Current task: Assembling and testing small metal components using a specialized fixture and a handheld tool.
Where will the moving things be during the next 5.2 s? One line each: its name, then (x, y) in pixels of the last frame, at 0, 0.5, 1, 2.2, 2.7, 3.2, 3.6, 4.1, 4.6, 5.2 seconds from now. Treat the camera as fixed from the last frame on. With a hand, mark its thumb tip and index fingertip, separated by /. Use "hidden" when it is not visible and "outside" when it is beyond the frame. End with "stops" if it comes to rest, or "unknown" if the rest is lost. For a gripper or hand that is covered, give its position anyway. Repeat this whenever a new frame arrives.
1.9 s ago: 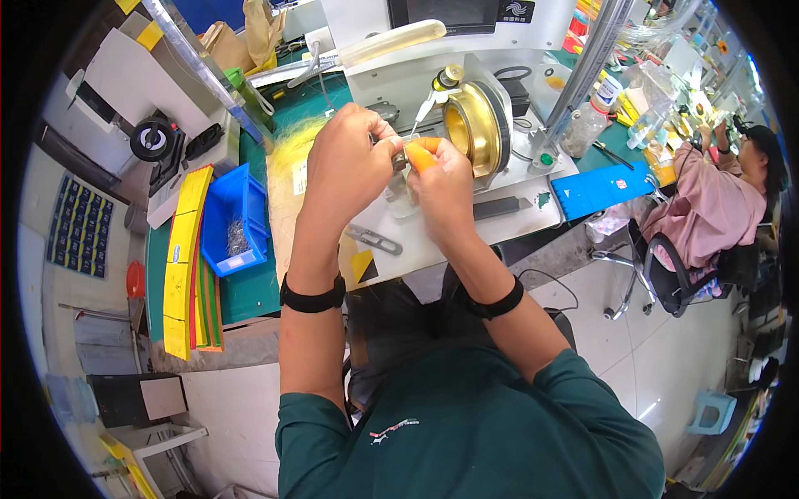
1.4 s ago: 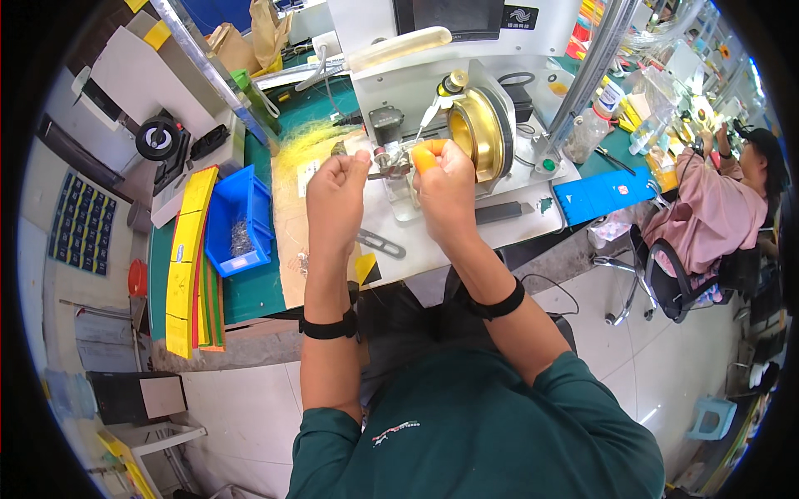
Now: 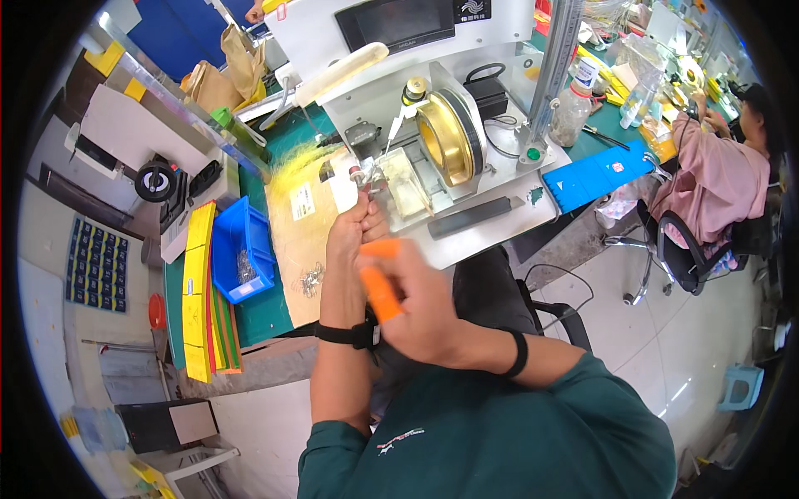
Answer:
left hand: (359, 189)/(369, 209) (440, 188)/(435, 197) (341, 170)/(335, 193) (345, 158)/(341, 146) (390, 154)/(383, 162) (367, 148)/(364, 159) (384, 238)/(385, 241) (407, 253)/(412, 236) (368, 156)/(373, 141) (384, 153)/(378, 153)
right hand: (367, 280)/(369, 256) (408, 313)/(414, 282) (404, 285)/(410, 260) (390, 154)/(390, 156) (393, 172)/(392, 166) (387, 163)/(396, 157) (403, 216)/(407, 200) (398, 175)/(397, 174) (385, 156)/(380, 154) (400, 204)/(403, 188)

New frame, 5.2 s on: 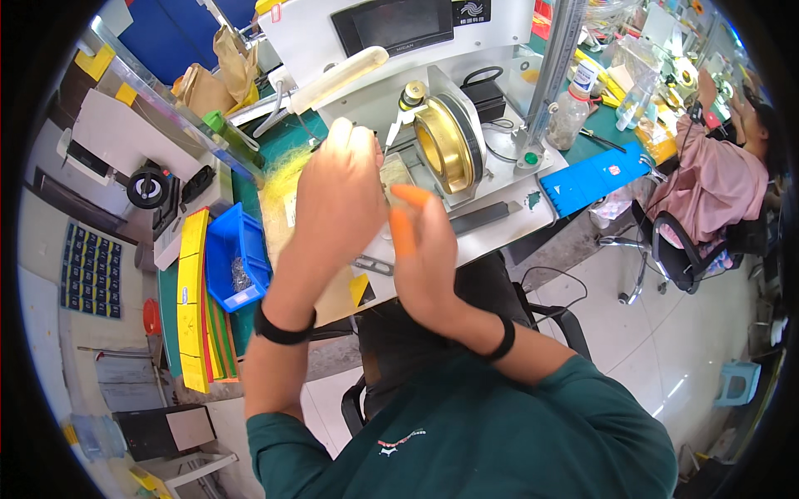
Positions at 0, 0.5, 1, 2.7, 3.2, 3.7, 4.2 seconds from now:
left hand: (375, 160)/(369, 161) (379, 196)/(378, 202) (380, 198)/(378, 204) (387, 195)/(388, 202) (391, 209)/(391, 214) (401, 207)/(410, 210) (395, 214)/(398, 224)
right hand: (393, 212)/(396, 196) (422, 223)/(424, 209) (415, 215)/(414, 210) (419, 220)/(420, 212) (398, 194)/(392, 191) (413, 237)/(411, 242) (417, 300)/(419, 274)

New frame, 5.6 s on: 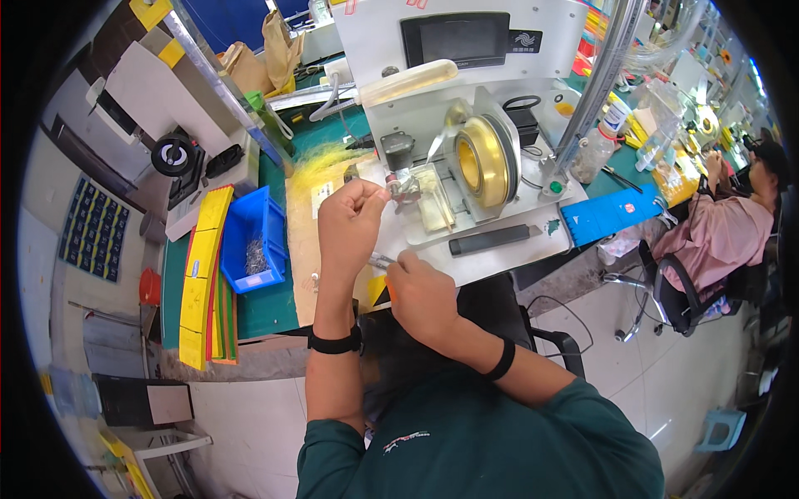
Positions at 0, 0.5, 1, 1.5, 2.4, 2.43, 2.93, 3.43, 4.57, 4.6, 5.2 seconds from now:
gray metal thread snips: (383, 262) (418, 276) (459, 293) (588, 195) (580, 198) (580, 198) (575, 199) (571, 201) (598, 260) (591, 270) (420, 280)
left hand: (384, 194)/(385, 202) (378, 196)/(377, 197) (359, 212)/(356, 206) (347, 233)/(356, 225) (376, 236)/(385, 234) (376, 236)/(385, 235) (375, 237)/(384, 235) (371, 241)/(381, 238) (320, 226)/(322, 213) (322, 224)/(322, 210) (396, 181)/(395, 178)
right hand: (394, 281)/(393, 271) (391, 280)/(394, 273) (459, 300)/(465, 294) (575, 194)/(578, 193) (571, 196)/(572, 196) (570, 196)/(572, 195) (566, 193)/(567, 195) (562, 193)/(565, 197) (582, 248)/(587, 232) (562, 254)/(567, 236) (435, 280)/(422, 292)

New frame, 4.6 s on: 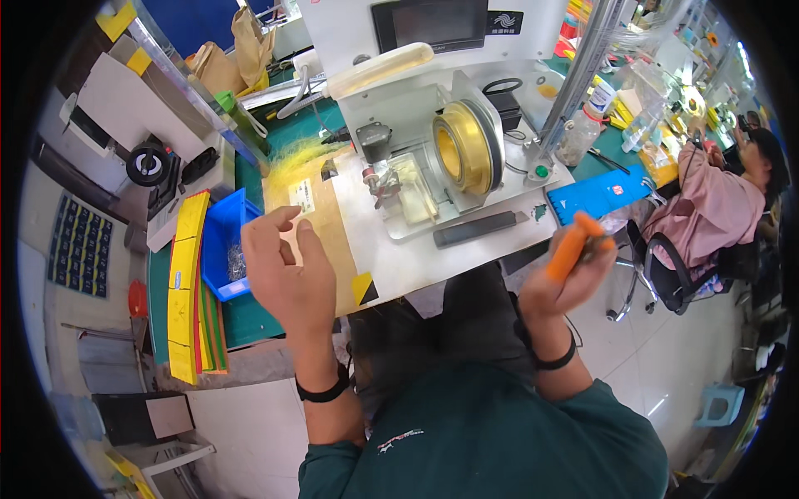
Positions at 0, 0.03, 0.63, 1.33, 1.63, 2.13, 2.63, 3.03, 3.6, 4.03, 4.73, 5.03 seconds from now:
gray metal thread snips: (591, 247) (584, 259) (405, 276) (421, 208) (425, 207) (421, 201) (424, 199) (375, 258) (390, 259) stops
left hand: (298, 228)/(299, 214) (300, 226)/(300, 211) (375, 174)/(374, 171) (383, 168)/(380, 173) (383, 169)/(381, 174) (383, 168)/(381, 175) (386, 171)/(382, 176) (277, 140)/(286, 150) (334, 150)/(323, 158) (349, 152)/(371, 207) (373, 151)/(356, 176) (389, 162)/(383, 163)
right hand: (573, 235)/(577, 218) (553, 243)/(557, 224) (421, 276)/(409, 289) (427, 194)/(407, 203) (425, 190)/(412, 204) (422, 186)/(410, 198) (423, 183)/(413, 194) (372, 263)/(383, 247) (428, 194)/(424, 182) (410, 168)/(406, 174) (409, 177)/(407, 170) (406, 178)/(405, 169)

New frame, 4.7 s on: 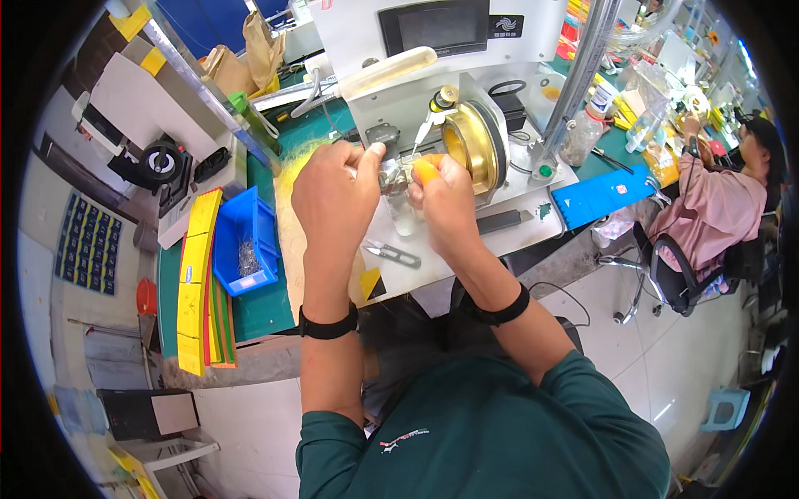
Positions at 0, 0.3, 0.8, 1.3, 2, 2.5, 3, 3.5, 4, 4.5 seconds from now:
small white glue bottle: (601, 99) (601, 99) (601, 99) (601, 99) (640, 143) (485, 165) (476, 165) (477, 166) (494, 163) (652, 99)
left hand: (379, 151)/(363, 176) (394, 162)/(388, 162) (396, 169)/(390, 169) (411, 199)/(411, 198) (420, 203)/(419, 199) (418, 209)/(418, 204) (418, 211)/(419, 205) (416, 209)/(417, 206) (418, 207)/(418, 203) (406, 205)/(408, 203)
right hand: (413, 177)/(412, 169) (411, 178)/(410, 169) (412, 165)/(410, 164) (589, 155)/(585, 143) (629, 136)/(625, 105) (456, 174)/(460, 147) (449, 172)/(451, 152) (446, 173)/(450, 155) (473, 168)/(477, 149) (647, 83)/(646, 93)

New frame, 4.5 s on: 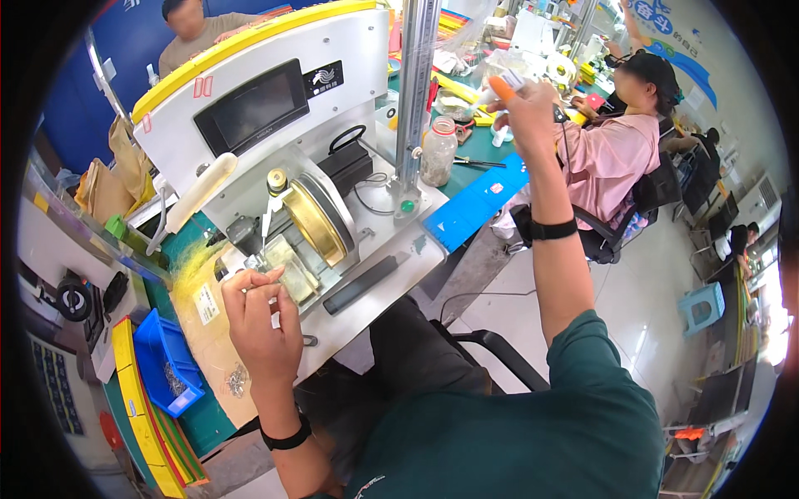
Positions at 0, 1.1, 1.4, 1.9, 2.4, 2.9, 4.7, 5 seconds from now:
small white glue bottle: (503, 87) (444, 111) stops
dark gray pen-shaped tool: (361, 284) (368, 310) (472, 186) (363, 179) (314, 214) (309, 229) (371, 281) (371, 281)
left hand: (281, 293)/(280, 292) (278, 287)/(279, 286) (280, 288)/(279, 284) (286, 288)/(283, 283) (289, 288)/(283, 286) (289, 289)/(283, 286) (292, 244)/(284, 231) (301, 248)/(312, 246)
right hand: (492, 74)/(495, 84) (378, 320)/(371, 300) (460, 187)/(464, 181) (320, 228)/(334, 177) (284, 260)/(292, 219) (286, 273)/(294, 234) (379, 186)/(381, 178) (354, 240)/(362, 236)

